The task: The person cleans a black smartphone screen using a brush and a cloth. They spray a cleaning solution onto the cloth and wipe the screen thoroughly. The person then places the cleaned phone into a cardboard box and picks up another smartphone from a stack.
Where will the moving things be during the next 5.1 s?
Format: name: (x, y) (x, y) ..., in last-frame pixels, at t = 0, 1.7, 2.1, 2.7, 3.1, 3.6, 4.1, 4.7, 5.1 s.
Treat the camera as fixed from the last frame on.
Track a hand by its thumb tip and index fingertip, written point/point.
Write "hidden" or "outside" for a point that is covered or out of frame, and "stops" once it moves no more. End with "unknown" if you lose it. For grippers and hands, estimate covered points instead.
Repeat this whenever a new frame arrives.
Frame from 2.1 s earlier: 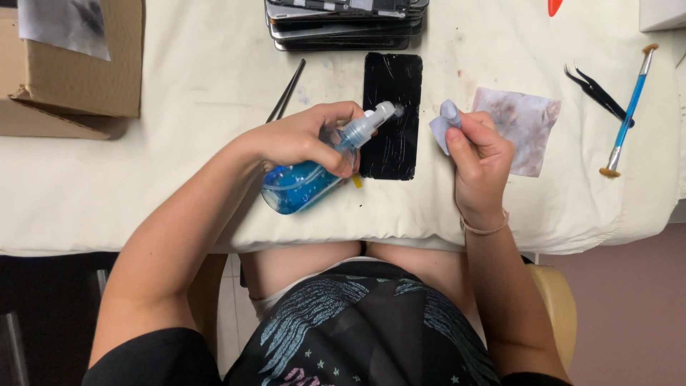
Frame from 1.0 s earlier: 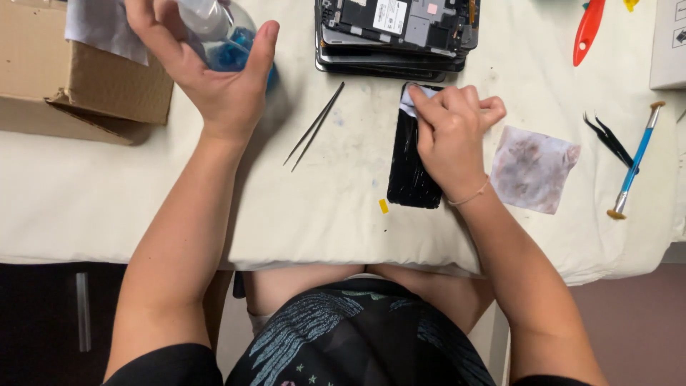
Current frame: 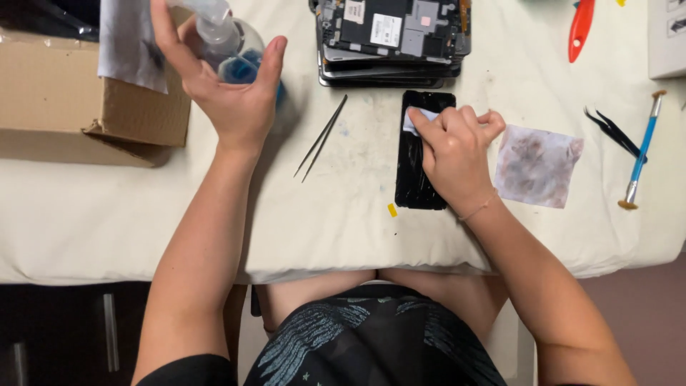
small pale blue wiping cloth: (416, 120) (418, 210) (435, 198) (441, 188) (439, 158) (425, 102) (400, 107) (402, 114) (427, 117)
right hand: (440, 126)/(407, 113) (428, 211)/(411, 199) (449, 207)/(430, 190) (418, 218)/(436, 185) (395, 207)/(432, 153) (371, 161)/(425, 90) (349, 179)/(396, 95) (354, 167)/(405, 93) (378, 155)/(435, 100)

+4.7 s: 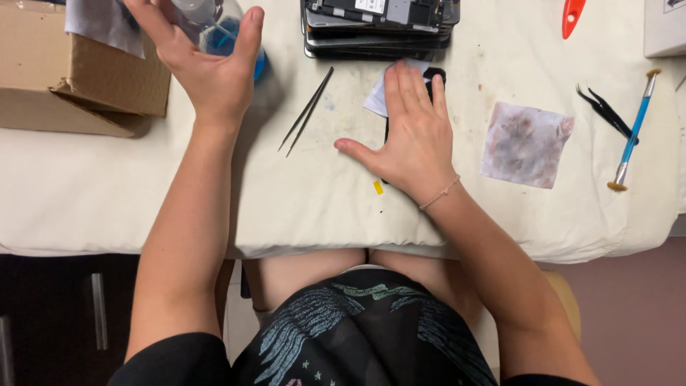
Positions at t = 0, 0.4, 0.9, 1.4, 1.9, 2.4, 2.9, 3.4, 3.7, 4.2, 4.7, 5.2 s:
small pale blue wiping cloth: (386, 91) (412, 95) (386, 107) (377, 116) (377, 154) (378, 181) (380, 190) (406, 174) (419, 123) (417, 81) (401, 168) (379, 87)
left hand: (252, 10)/outside (255, 17)/outside (256, 15)/outside (266, 24)/outside (157, 44)/outside (182, 14)/outside (185, 12)/(209, 1) (181, 6)/(212, 7) (177, 2)/(209, 5) (176, 0)/outside outside/(213, 3) outside/(209, 1)
right hand: (337, 145)/(390, 70) (362, 133)/(420, 78) (343, 151)/(390, 86) (338, 163)/(384, 100) (345, 197)/(380, 140) (349, 230)/(381, 171) (342, 244)/(383, 182) (373, 202)/(413, 164) (412, 134)/(421, 119) (407, 95)/(420, 78) (400, 189)/(395, 167) (385, 99)/(380, 84)

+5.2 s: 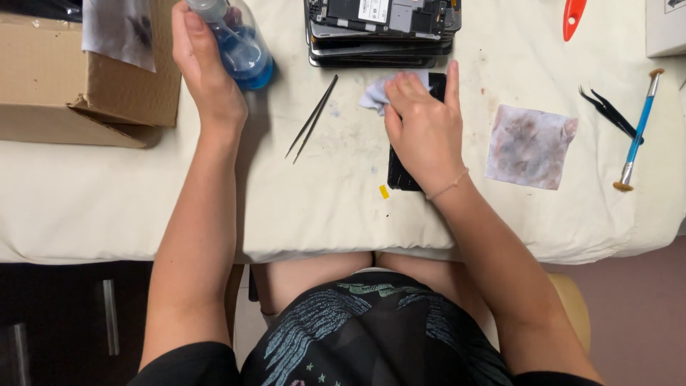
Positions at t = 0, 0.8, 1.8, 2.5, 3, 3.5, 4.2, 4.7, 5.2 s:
small pale blue wiping cloth: (386, 92) (414, 178) (502, 179) stops
black smartphone screen: (405, 150) (405, 150) (405, 150) (405, 150) (405, 150) (405, 150) (405, 150) (421, 129) (578, 63)
clear plastic sleeve: hidden hidden hidden hidden hidden outside (407, 150) (370, 158) (417, 122)
left hand: (189, 18)/(219, 15) (213, 75)/(126, 16) (235, 73)/(149, 27) (239, 73)/(155, 16) (241, 74)/(152, 15) (247, 144)/(140, 127) (425, 83)/(428, 63) (369, 44)/(395, 37) (443, 32)/(456, 9)
right hand: (391, 103)/(387, 88) (419, 195)/(407, 174) outside outside outside unknown

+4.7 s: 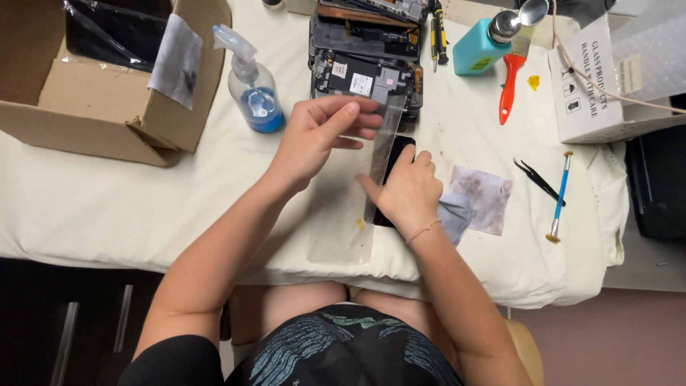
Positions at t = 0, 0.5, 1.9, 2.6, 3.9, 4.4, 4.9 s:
black smartphone screen: (394, 177) (503, 137) (571, 45) (532, 46) (433, 107) (419, 123) (417, 128)
clear plastic sleeve: (352, 188) (389, 164) (405, 159) (400, 163) (405, 142) (400, 147) (407, 132)
left hand: (357, 106)/(376, 105) (408, 105)/(417, 92) (435, 113)/(444, 86) (434, 117)/(446, 91) (418, 92)/(434, 84) (409, 93)/(430, 94) (410, 73)/(439, 78)
right hand: (360, 179)/(410, 152) (499, 131)/(558, 105) (589, 41)/(669, 12) (487, 58)/outside (462, 107)/(477, 87) (462, 116)/(461, 108) (480, 99)/(490, 87)

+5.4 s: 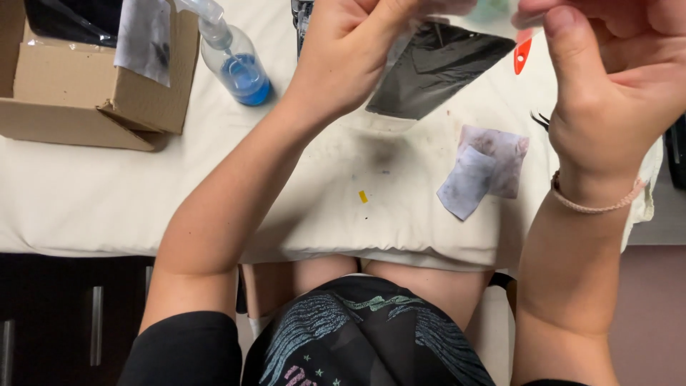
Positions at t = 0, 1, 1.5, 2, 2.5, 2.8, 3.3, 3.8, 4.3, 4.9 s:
black smartphone screen: (437, 70) (428, 113) (419, 122) (408, 115) (417, 115) (414, 132) (407, 124) (414, 127) (417, 153) (68, 47)
clear plastic sleeve: (434, 66) (442, 94) (430, 108) (408, 113) (417, 114) (414, 127) (407, 119) (414, 124) (417, 152) (68, 43)
left hand: outside/(463, 2) (411, 84)/(420, 80) (411, 117)/(402, 77) (389, 110)/(393, 91) (401, 94)/(397, 105) (388, 118)/(380, 111) (357, 109)/(362, 113) (335, 78)/(340, 76) (373, 144)/(382, 145) (31, 45)/(63, 34)
right hand: outside (484, 97)/(492, 73) (473, 100)/(464, 107) (456, 99)/(452, 93) (448, 109)/(457, 72) (457, 103)/(455, 101) (464, 102)/(464, 99) (472, 109)/(472, 108) (442, 151)/(445, 145) (420, 121)/(412, 121)

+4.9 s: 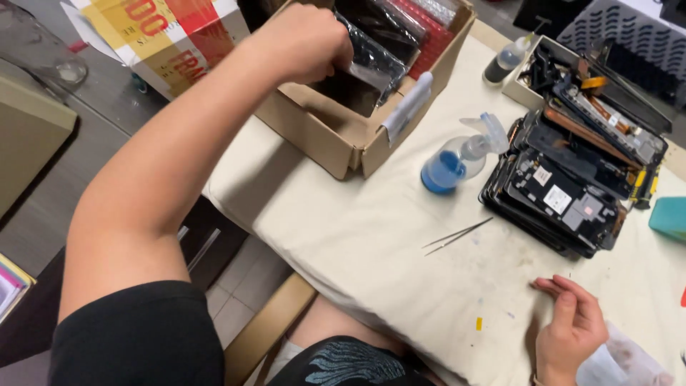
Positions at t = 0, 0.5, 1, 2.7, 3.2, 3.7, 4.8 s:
black smartphone screen: (352, 86) (373, 66) (389, 36) (399, 34) stops
clear plastic sleeve: (354, 84) (375, 64) (391, 36) (401, 35) stops
left hand: (321, 66)/(343, 69) (341, 40)/(344, 51) (350, 19)/(355, 26) (360, 46)/outside unknown
right hand: (570, 288)/(558, 280) (570, 280)/(550, 274) (559, 279)/(547, 276) (550, 280)/(540, 278) (545, 281)/(535, 278) (566, 276)/(564, 269) (602, 242)/(624, 228)

